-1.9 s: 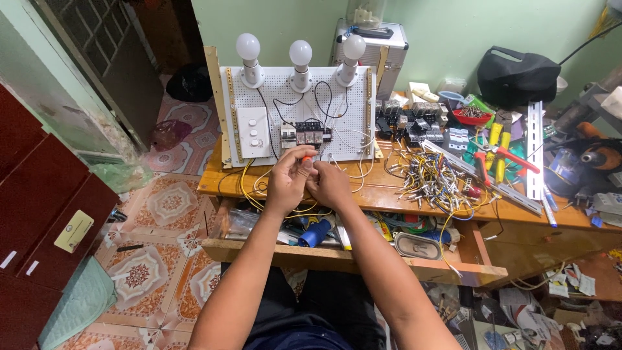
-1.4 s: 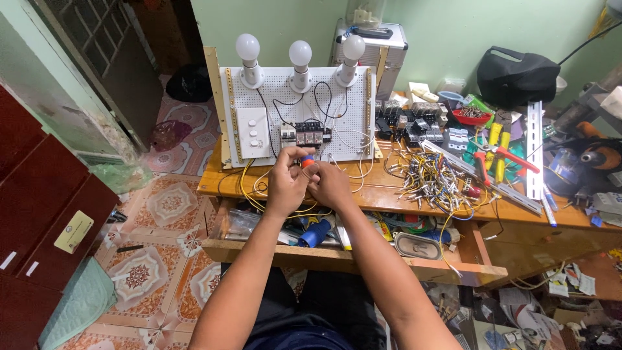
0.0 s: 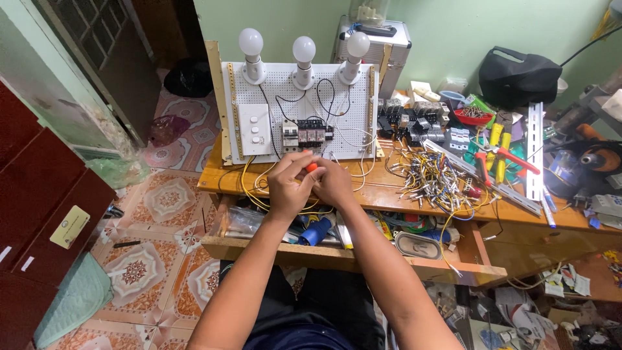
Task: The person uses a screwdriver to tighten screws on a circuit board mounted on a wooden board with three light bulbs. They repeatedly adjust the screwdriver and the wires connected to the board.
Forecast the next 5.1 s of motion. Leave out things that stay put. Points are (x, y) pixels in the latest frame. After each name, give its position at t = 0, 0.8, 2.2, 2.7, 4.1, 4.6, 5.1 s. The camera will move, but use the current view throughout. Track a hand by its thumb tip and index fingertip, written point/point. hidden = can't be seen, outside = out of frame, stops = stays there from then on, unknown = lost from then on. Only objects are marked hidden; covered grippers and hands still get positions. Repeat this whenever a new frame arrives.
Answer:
blue screwdriver with orange cap: (312, 167) hidden (296, 157) (312, 164) (316, 171) (312, 168) (317, 170)
left hand: (324, 167)/(316, 156) (321, 159)/(327, 167) (309, 157)/(305, 143) (323, 168)/(322, 151) (327, 171)/(325, 163) (316, 170)/(317, 156) (324, 172)/(322, 157)
right hand: (310, 177)/(310, 165) (314, 173)/(317, 178) (312, 176)/(316, 174) (314, 174)/(318, 174) (304, 168)/(307, 171) stops

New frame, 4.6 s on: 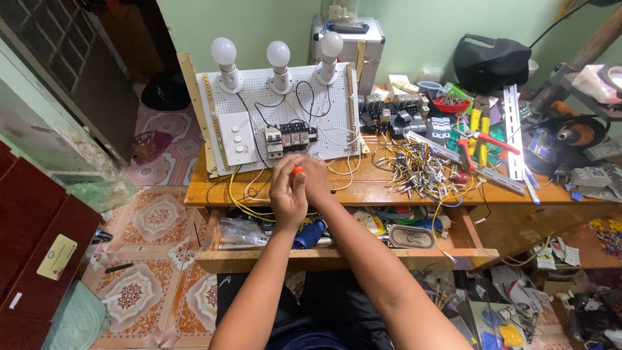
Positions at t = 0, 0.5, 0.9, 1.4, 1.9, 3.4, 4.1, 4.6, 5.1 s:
left hand: (302, 172)/(302, 158) (310, 173)/(307, 159) (314, 170)/(298, 166) (308, 173)/(305, 159) (293, 171)/(297, 158) (304, 172)/(293, 161) stops

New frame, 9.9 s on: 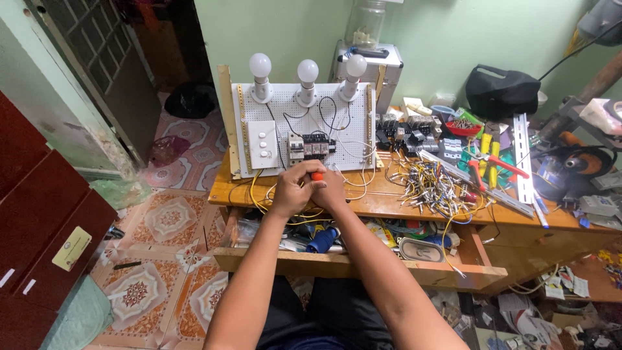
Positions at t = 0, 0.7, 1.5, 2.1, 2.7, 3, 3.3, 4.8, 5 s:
blue screwdriver with orange cap: (318, 176) (318, 177) (345, 190) (319, 172) (307, 164) (307, 164) (305, 164) hidden hidden
left hand: (332, 181)/(327, 168) (331, 181)/(325, 169) (348, 203)/(337, 177) (299, 173)/(296, 178) (300, 178)/(299, 183) (297, 178)/(297, 185) (298, 182)/(297, 189) (292, 172)/(292, 175) (293, 173)/(293, 178)
right hand: (307, 185)/(311, 185) (310, 176)/(316, 164) (327, 189)/(336, 180) (310, 173)/(315, 167) (302, 169)/(312, 163) (304, 173)/(304, 166) (306, 176)/(297, 171) (305, 176)/(309, 166) (308, 179)/(306, 171)

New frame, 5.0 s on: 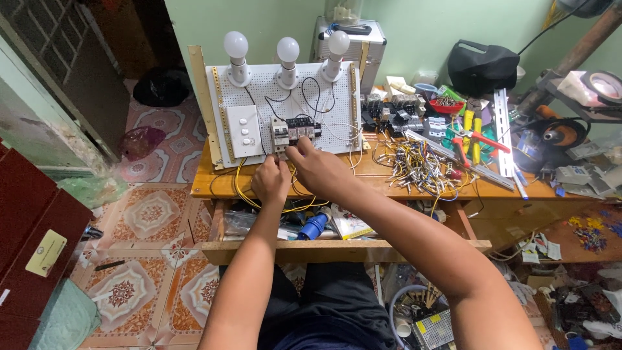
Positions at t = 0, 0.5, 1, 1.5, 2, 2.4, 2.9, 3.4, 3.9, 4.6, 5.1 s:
left hand: (280, 161)/(280, 165) (279, 164)/(279, 168) (280, 162)/(279, 169) (281, 167)/(278, 170) (281, 164)/(279, 170) (280, 163)/(279, 170) (282, 163)/(279, 172) (283, 166)/(282, 171) (282, 169)/(282, 170) (288, 174)/(284, 175) (288, 172)/(284, 176)
right hand: (298, 167)/(296, 158) (300, 163)/(305, 161) (293, 167)/(288, 158) (294, 164)/(291, 155) (290, 160)/(292, 156) (289, 164)/(296, 156) (288, 163)/(292, 153) (280, 163)/(286, 155) (283, 166)/(280, 159) (286, 167)/(282, 159) (290, 165)/(292, 163)

